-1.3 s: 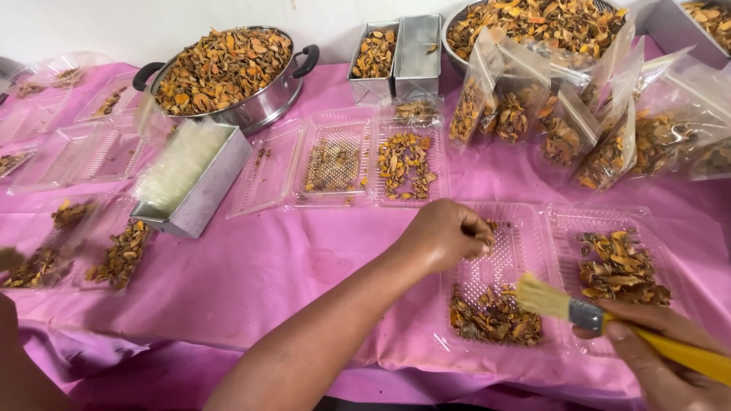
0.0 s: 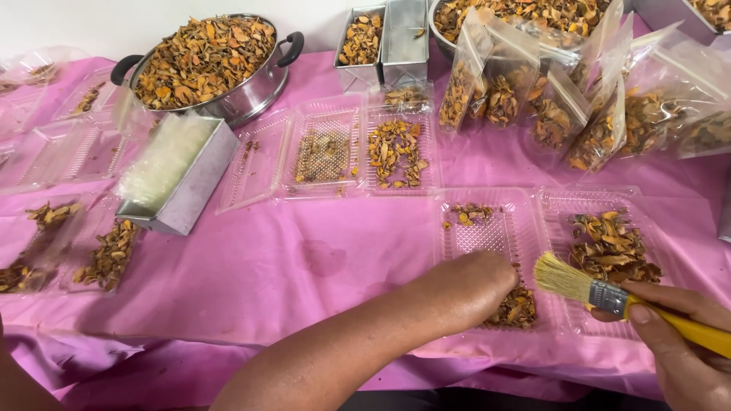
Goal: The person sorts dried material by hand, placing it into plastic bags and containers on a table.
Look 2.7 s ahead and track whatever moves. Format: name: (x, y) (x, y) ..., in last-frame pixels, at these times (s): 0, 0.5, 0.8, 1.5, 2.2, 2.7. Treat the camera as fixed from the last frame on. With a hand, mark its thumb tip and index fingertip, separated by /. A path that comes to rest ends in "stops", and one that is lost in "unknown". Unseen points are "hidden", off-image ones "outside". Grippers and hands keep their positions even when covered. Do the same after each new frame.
yellow-handled paintbrush: (634, 306) (626, 312) (628, 306) (599, 303) (629, 303) (644, 308)
left hand: (478, 294)/(484, 306) (483, 303)/(480, 316) (459, 291)/(478, 305) (497, 257)/(503, 247) (460, 222)/(488, 213) (496, 309)/(501, 322)
right hand: (635, 307)/(629, 285) (625, 312)/(623, 286) (624, 312)/(624, 285) (588, 305)/(579, 284) (632, 305)/(626, 282) (656, 311)/(650, 286)

